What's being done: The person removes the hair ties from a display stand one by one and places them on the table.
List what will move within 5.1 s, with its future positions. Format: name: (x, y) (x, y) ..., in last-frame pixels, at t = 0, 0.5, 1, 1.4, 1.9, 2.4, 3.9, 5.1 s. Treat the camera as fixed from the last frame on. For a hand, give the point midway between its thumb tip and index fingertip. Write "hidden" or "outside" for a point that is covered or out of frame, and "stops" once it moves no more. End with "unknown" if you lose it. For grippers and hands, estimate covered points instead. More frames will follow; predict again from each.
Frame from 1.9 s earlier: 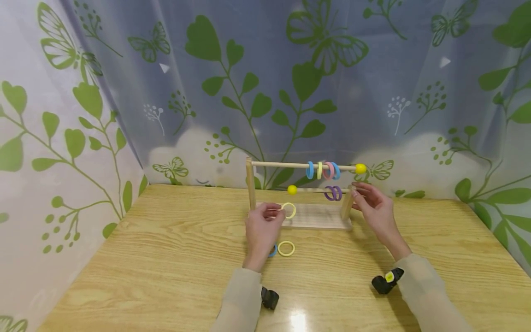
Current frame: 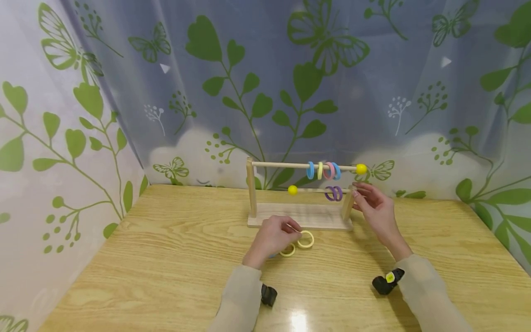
left hand: (299, 230) (302, 236) (302, 237) (302, 234) (307, 222) (312, 213) (329, 194) (330, 192)

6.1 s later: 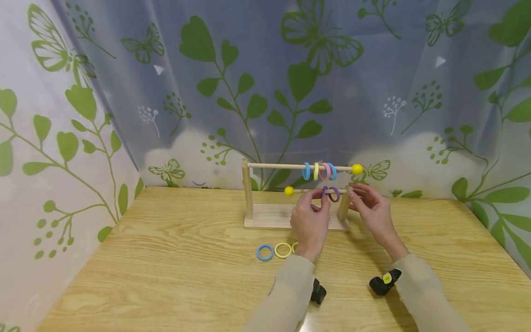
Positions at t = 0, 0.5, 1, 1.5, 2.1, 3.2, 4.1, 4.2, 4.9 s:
dark purple hair tie: (324, 193) (318, 192) (312, 193) (306, 192) (298, 191) (288, 192) (280, 194) (279, 195) (286, 200)
left hand: (322, 192) (316, 192) (310, 192) (305, 192) (297, 190) (287, 190) (276, 193) (275, 193) (282, 196)

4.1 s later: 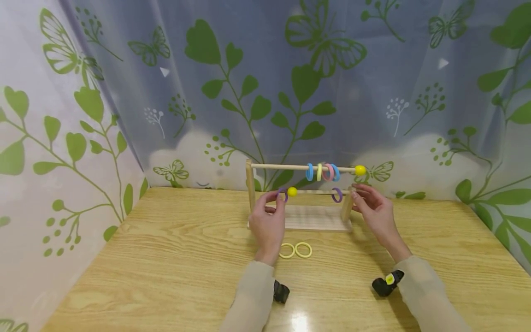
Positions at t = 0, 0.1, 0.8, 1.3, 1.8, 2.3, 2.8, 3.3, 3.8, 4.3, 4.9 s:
dark purple hair tie: (283, 195) (283, 195) (289, 201) (304, 206) (314, 213) (322, 221) (323, 228) (325, 235) (325, 245) (324, 250) (325, 251)
left hand: (279, 193) (279, 193) (285, 196) (298, 201) (308, 207) (315, 213) (318, 220) (321, 226) (321, 235) (321, 240) (322, 234)

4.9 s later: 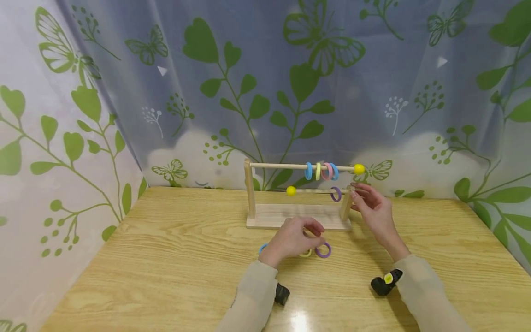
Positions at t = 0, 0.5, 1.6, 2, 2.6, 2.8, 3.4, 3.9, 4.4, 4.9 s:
purple hair tie: (336, 194) (336, 194) (336, 194) (336, 194) (336, 194) (337, 193) (335, 193) (334, 192) (329, 191) (324, 190)
left hand: (321, 233) (323, 222) (331, 203) (333, 200) (335, 197) (334, 196) (332, 196) (331, 195) (327, 195) (322, 194)

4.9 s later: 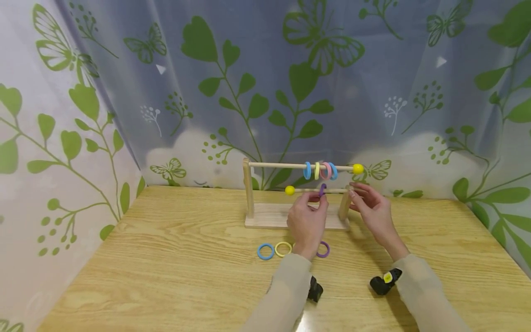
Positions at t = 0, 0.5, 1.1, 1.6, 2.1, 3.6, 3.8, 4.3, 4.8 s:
purple hair tie: (323, 190) (316, 191) (309, 191) (302, 190) (297, 190) (286, 189) (286, 189) (283, 190) (280, 192)
left hand: (320, 193) (315, 193) (308, 193) (302, 192) (298, 193) (284, 193) (283, 193) (280, 193) (277, 194)

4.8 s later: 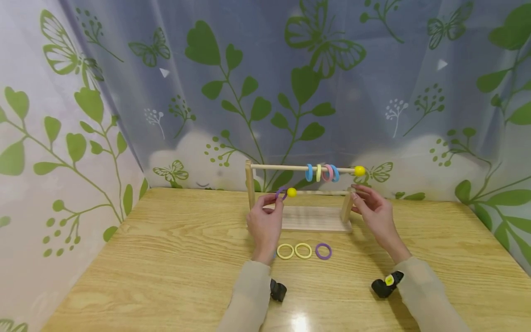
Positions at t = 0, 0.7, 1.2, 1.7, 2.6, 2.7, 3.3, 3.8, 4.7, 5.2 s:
purple hair tie: (282, 194) (282, 198) (289, 201) (299, 206) (321, 221) (322, 222) (335, 234) (341, 245) (338, 250) (338, 251)
left hand: (279, 196) (276, 196) (283, 199) (293, 203) (314, 215) (315, 216) (328, 226) (334, 235) (334, 240) (332, 235)

